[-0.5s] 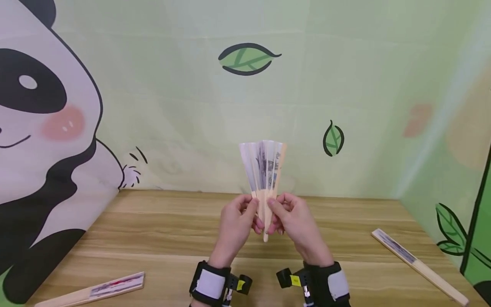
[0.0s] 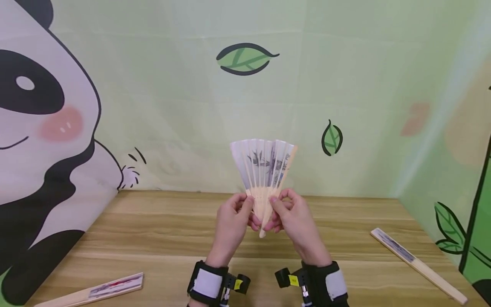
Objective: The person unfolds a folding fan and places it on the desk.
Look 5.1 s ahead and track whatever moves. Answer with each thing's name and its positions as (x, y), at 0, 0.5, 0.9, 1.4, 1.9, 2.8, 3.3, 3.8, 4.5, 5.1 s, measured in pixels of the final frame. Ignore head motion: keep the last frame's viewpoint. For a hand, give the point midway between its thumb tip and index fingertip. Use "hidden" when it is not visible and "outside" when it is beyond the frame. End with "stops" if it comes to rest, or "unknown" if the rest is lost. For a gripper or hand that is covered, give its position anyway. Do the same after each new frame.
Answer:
floral bamboo folding fan: (263, 185) (262, 184) (261, 184) (261, 181) (261, 178) (259, 175) (260, 172) (261, 169) (263, 166) (263, 162)
left hand: (252, 194) (250, 195) (248, 195) (245, 192) (242, 192) (240, 191) (239, 189) (237, 191) (240, 190) (239, 186)
right hand: (268, 196) (267, 196) (268, 195) (269, 193) (270, 190) (272, 187) (274, 185) (278, 183) (281, 183) (285, 181)

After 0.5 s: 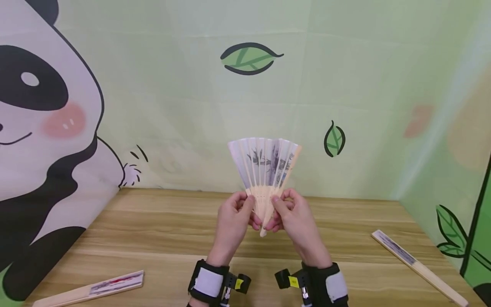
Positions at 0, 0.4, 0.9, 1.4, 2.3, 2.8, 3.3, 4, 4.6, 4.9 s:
floral bamboo folding fan: (264, 184) (263, 183) (263, 181) (263, 178) (262, 175) (262, 172) (263, 169) (266, 166) (266, 162) (264, 162)
left hand: (252, 194) (250, 195) (248, 192) (245, 191) (242, 191) (241, 188) stops
right hand: (269, 196) (270, 195) (272, 193) (272, 190) (274, 187) (277, 186) (280, 183) (283, 183) (287, 181) (287, 180)

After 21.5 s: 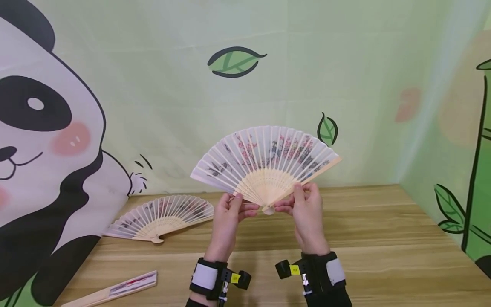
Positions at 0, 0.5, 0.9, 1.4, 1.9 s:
floral bamboo folding fan: (266, 169) (268, 167) (270, 166) (272, 177) (279, 185)
left hand: (241, 190) (242, 189) (242, 188) (244, 195) (239, 200)
right hand: (290, 182) (293, 182) (295, 181) (296, 188) (301, 196)

